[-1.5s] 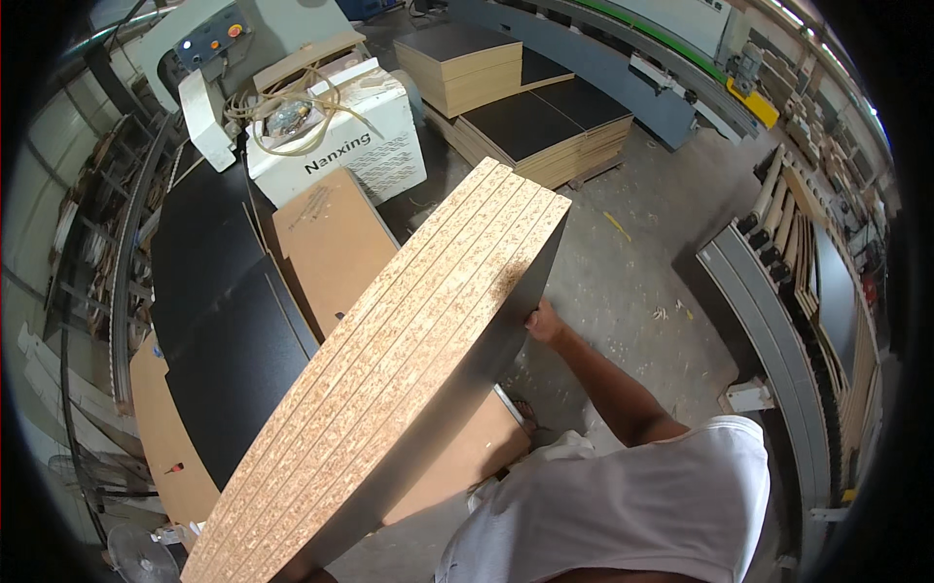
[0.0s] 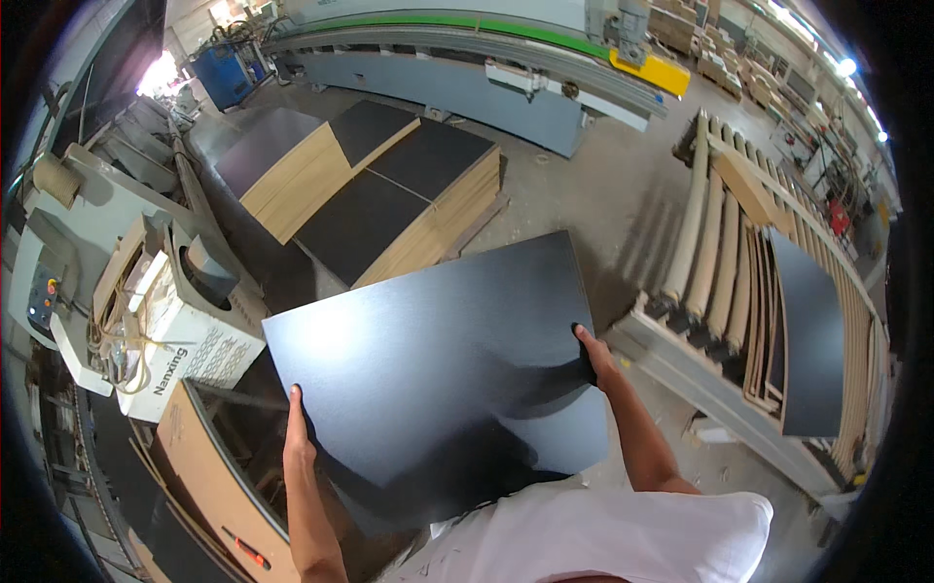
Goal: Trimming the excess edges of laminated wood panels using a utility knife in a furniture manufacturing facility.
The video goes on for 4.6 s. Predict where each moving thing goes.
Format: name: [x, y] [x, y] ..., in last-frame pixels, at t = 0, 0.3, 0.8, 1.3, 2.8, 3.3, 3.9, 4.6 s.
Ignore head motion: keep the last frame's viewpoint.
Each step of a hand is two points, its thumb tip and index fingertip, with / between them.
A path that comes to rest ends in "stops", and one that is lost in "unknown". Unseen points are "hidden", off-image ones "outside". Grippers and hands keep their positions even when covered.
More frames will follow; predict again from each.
stack of black laminated panels: [442, 373] [452, 271] [464, 168] [449, 127] [454, 150] [447, 142] [427, 129] [400, 122]
left hand: [297, 385]/[311, 389] [326, 257]/[332, 284] [361, 160]/[359, 185] [369, 133]/[370, 155] [400, 170]/[392, 185] [454, 159]/[460, 167] [404, 149]/[406, 160] [415, 133]/[418, 153]
right hand: [582, 328]/[576, 343] [577, 238]/[578, 265] [560, 139]/[564, 164] [518, 96]/[526, 118] [496, 110]/[504, 125] [494, 101]/[505, 118] [470, 100]/[482, 117] [440, 112]/[439, 132]

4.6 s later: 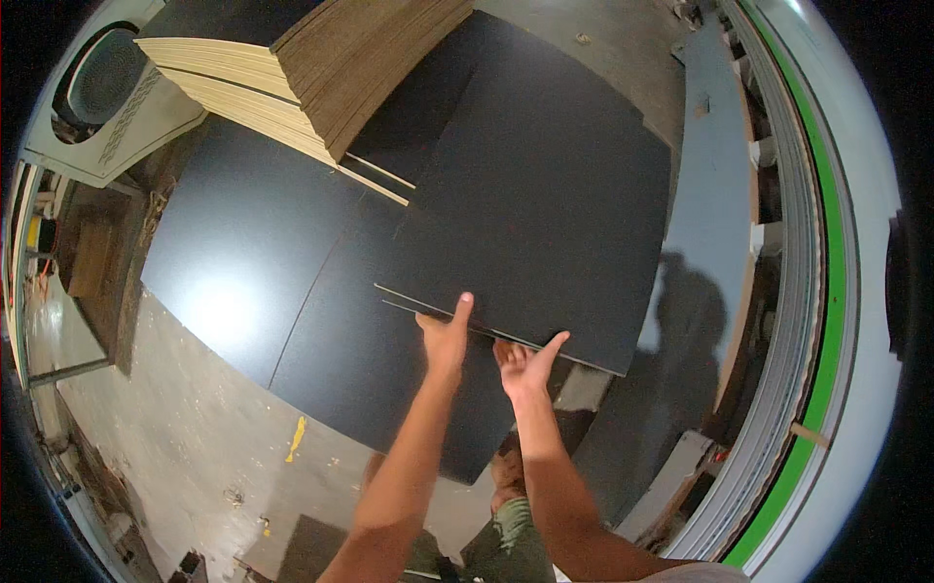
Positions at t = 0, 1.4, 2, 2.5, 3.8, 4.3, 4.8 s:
stack of black laminated panels: [528, 233] [530, 151] [531, 124] [496, 136] [506, 145] [499, 139] [499, 139]
left hand: [462, 303]/[423, 310] [445, 203]/[434, 229] [453, 217]/[437, 243] [458, 226]/[445, 240] [460, 219]/[464, 245] [510, 458]/[496, 467] [486, 455]/[473, 451]
right hand: [569, 341]/[516, 337] [605, 223]/[612, 241] [584, 66]/[593, 58] [570, 48]/[568, 68] [573, 45]/[577, 52] [633, 176]/[593, 187] [617, 214]/[581, 237]

